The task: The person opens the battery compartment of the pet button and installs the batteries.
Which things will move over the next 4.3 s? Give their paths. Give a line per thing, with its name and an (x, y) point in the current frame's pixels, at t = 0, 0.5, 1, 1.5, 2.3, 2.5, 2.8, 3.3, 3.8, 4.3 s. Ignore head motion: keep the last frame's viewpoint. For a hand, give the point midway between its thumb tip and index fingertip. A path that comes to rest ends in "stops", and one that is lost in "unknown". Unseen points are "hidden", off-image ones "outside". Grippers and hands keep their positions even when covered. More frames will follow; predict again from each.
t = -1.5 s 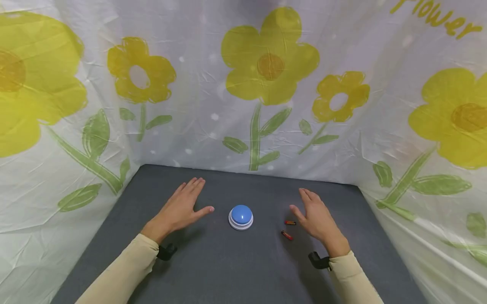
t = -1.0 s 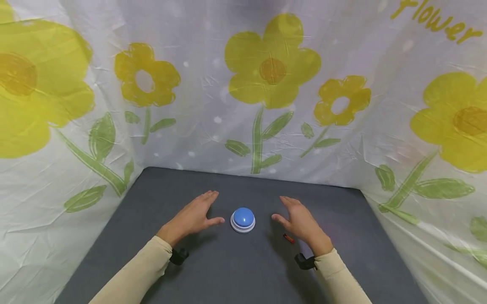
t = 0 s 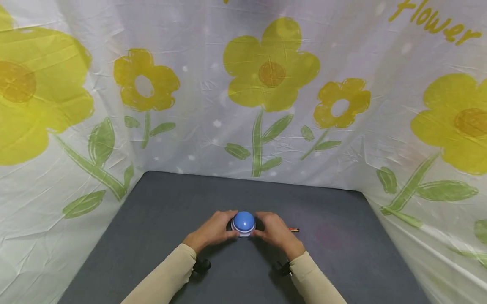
round blue and white pet button: (243, 224) (243, 223) (244, 224) (242, 212) (245, 205) (245, 205) (244, 209) (240, 218) (239, 228) (239, 234)
white battery compartment cover: hidden hidden hidden hidden (246, 200) (246, 200) (244, 203) (241, 212) (240, 222) (240, 227)
left hand: (234, 222) (236, 222) (235, 221) (232, 208) (231, 203) (230, 202) (228, 204) (227, 215) (226, 227) (226, 233)
right hand: (249, 223) (246, 224) (246, 224) (246, 212) (252, 203) (251, 204) (250, 207) (247, 214) (247, 226) (246, 232)

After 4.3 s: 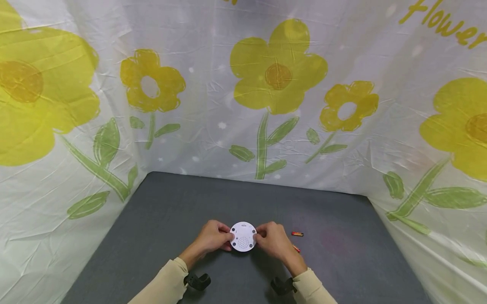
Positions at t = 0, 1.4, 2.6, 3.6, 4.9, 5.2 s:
white battery compartment cover: (243, 231) (243, 231) (242, 230) (281, 215) (322, 244) (326, 247)
right hand: (250, 235) (240, 228) (236, 227) (278, 212) (318, 242) (315, 236)

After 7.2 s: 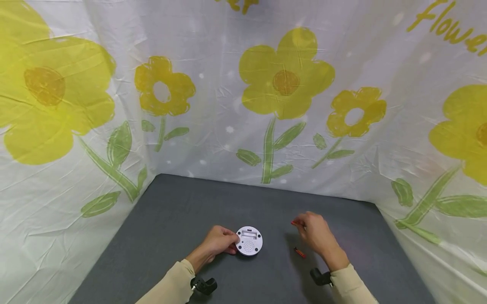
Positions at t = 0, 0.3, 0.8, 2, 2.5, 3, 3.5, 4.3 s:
small red battery: (295, 224) (289, 218) (276, 213) (254, 230) (251, 232) stops
right hand: (290, 225) (284, 220) (273, 215) (252, 231) (248, 233) (247, 232) (246, 231) (253, 230)

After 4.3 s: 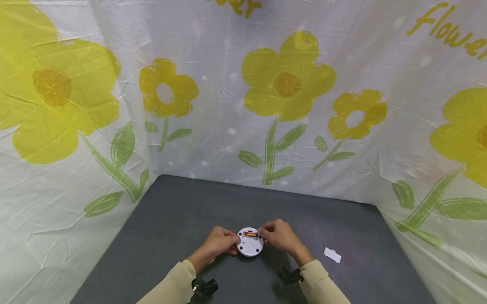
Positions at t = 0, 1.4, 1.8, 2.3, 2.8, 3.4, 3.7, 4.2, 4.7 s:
small red battery: (304, 256) (304, 256) hidden hidden hidden (298, 251) (297, 251) (297, 251) (290, 244)
right hand: (254, 231) (251, 234) (252, 234) (263, 230) (278, 235) (294, 246) (294, 250) (295, 250) (287, 243)

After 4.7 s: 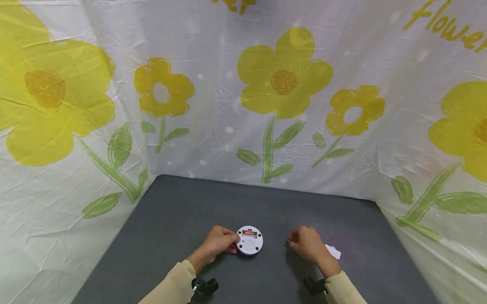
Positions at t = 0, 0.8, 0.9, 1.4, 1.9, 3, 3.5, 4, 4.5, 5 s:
small red battery: (289, 241) (265, 225) (263, 225) (251, 225) (244, 230) (246, 233) stops
right hand: (286, 241) (261, 228) (258, 227) (248, 225) (240, 230) (243, 233) (244, 227) (243, 229) stops

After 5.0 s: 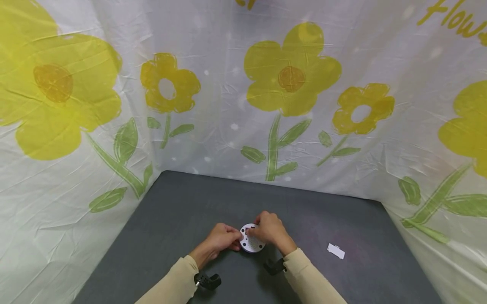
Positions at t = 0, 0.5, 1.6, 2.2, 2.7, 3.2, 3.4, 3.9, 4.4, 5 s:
white battery compartment cover: (336, 251) (336, 251) (336, 251) (336, 251) (336, 251) (333, 249) (332, 249) (332, 249) (326, 245) (308, 232)
right hand: (247, 229) (248, 228) (279, 226) (303, 230) (321, 239) (326, 248) (328, 250) (328, 249) (323, 246) (304, 233)

